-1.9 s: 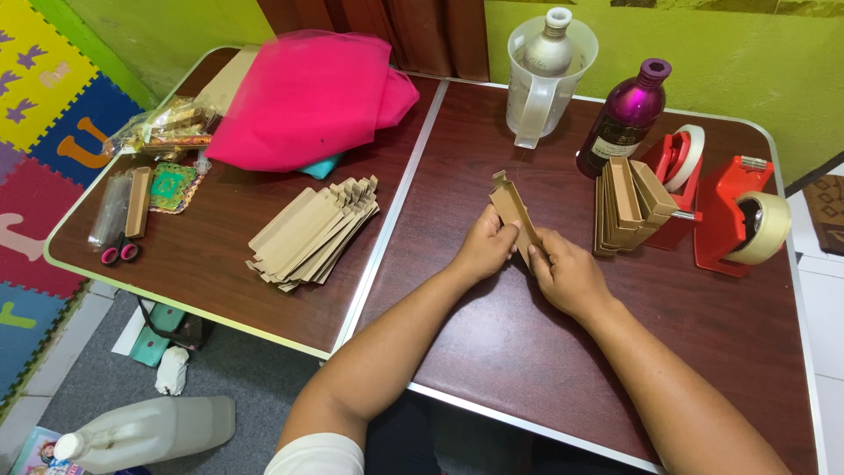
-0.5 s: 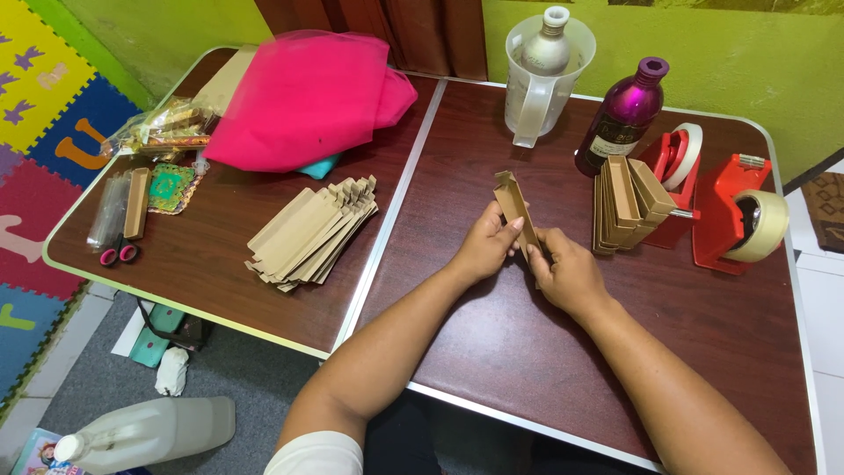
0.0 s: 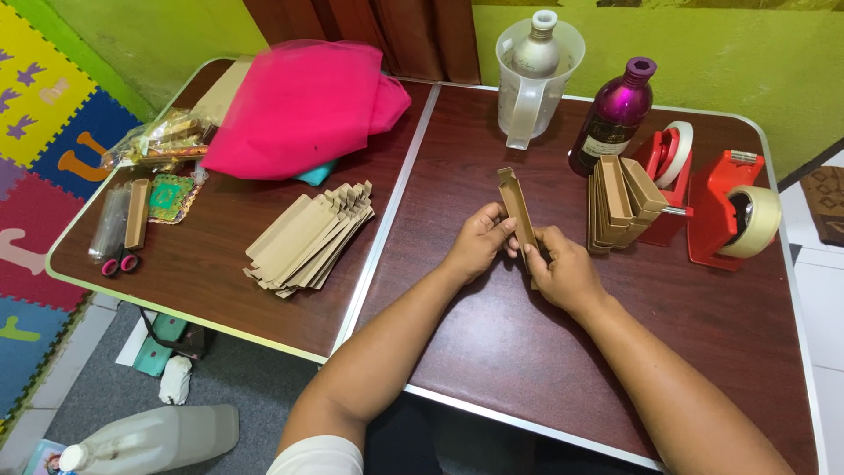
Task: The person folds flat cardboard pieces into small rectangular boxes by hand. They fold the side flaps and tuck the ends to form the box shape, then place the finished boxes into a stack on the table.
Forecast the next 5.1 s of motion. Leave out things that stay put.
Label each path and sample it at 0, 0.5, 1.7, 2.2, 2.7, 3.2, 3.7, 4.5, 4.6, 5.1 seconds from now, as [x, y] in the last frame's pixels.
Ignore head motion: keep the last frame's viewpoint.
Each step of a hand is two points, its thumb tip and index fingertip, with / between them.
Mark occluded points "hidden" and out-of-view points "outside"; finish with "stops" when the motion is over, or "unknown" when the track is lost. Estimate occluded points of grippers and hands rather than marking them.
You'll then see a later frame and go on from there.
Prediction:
narrow brown cardboard box: [520, 222] [518, 221] [512, 217] [513, 214] [485, 198] [493, 200] [496, 202] [502, 206] [503, 207] [510, 218]
left hand: [514, 220]/[519, 216] [514, 221]/[517, 220] [501, 203]/[513, 205] [523, 225]/[525, 211] [478, 188]/[483, 186] [487, 195]/[492, 186] [492, 198]/[496, 187] [496, 202]/[501, 195] [497, 205]/[501, 198] [509, 210]/[513, 210]
right hand: [525, 249]/[526, 238] [522, 250]/[524, 238] [518, 256]/[521, 210] [523, 254]/[526, 217] [515, 253]/[531, 214] [526, 241]/[535, 228] [530, 240]/[537, 231] [527, 247]/[552, 227] [525, 250]/[549, 234] [518, 268]/[535, 252]

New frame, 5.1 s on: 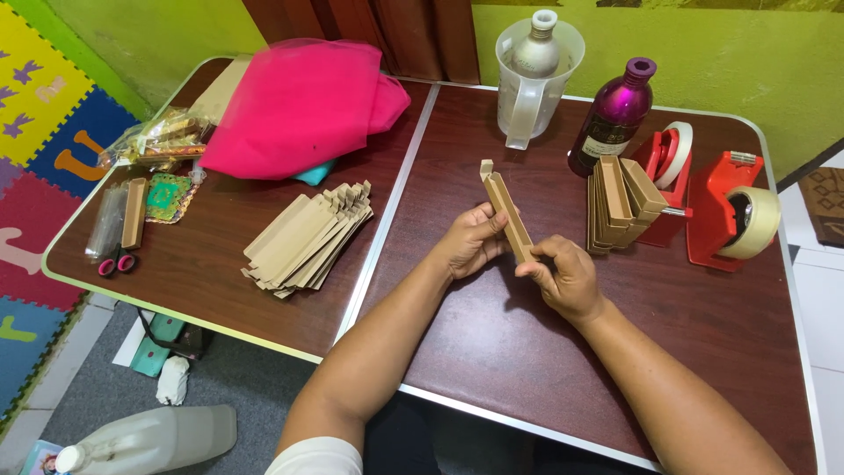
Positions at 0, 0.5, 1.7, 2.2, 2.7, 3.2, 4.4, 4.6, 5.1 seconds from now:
narrow brown cardboard box: [509, 219] [507, 218] [511, 207] [513, 207] [511, 206] [512, 206] [517, 206] stops
left hand: [508, 211]/[512, 211] [504, 209]/[510, 208] [517, 233]/[520, 220] [517, 235]/[525, 219] [509, 238]/[520, 219] [511, 237]/[521, 218] [521, 235]/[528, 228] stops
right hand: [517, 269]/[534, 253] [518, 265]/[522, 252] [512, 265]/[525, 247] [511, 266]/[522, 246] [514, 257]/[514, 253] [522, 252]/[520, 256] [521, 252]/[522, 254] stops

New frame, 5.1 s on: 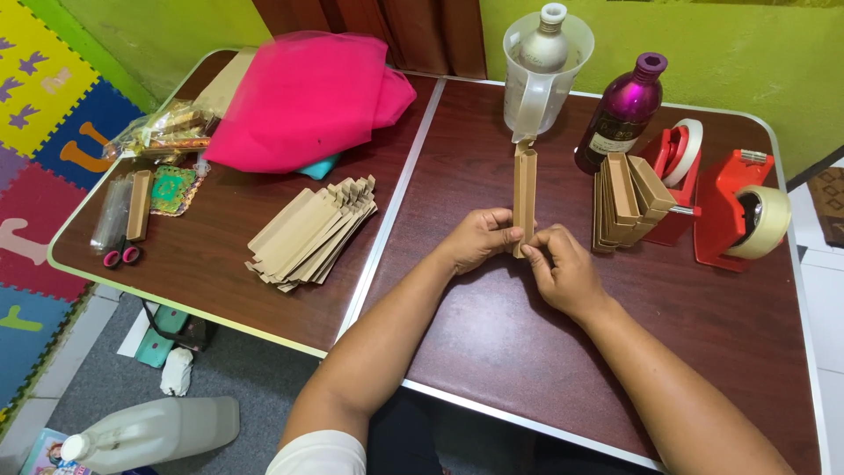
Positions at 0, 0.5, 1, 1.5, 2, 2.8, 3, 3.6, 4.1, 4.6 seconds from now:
narrow brown cardboard box: [525, 201] [523, 199] [520, 198] [514, 196] [513, 203] [530, 252] [531, 257] [533, 264] stops
left hand: [525, 231]/[531, 222] [524, 225]/[530, 221] [526, 224]/[532, 219] [527, 224]/[532, 214] [527, 228]/[531, 217] [532, 234]/[542, 224] [534, 240]/[544, 228] [535, 244]/[548, 234] [539, 246]/[543, 221] [541, 247]/[537, 210]
right hand: [527, 247]/[531, 248] [516, 253]/[521, 248] [528, 247]/[527, 248] [513, 256]/[533, 235] [520, 252]/[536, 240] [545, 234]/[556, 211] [546, 234]/[552, 213] [543, 239]/[550, 219] [549, 236]/[559, 221] [550, 236]/[561, 220]

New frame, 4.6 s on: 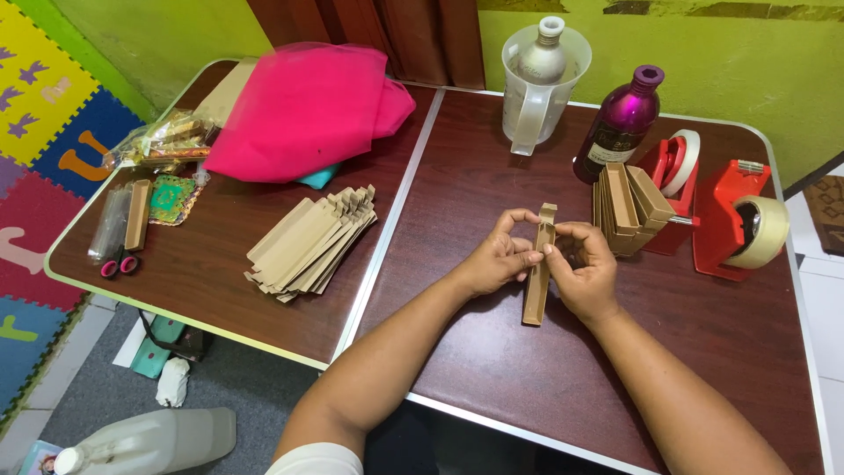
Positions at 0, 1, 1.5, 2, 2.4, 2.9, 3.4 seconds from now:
right hand: [550, 246]/[561, 230] [550, 246]/[559, 231] [549, 245]/[561, 222] [543, 251]/[552, 214] [543, 249]/[550, 217] [541, 249]/[545, 223] [537, 253]/[539, 236]

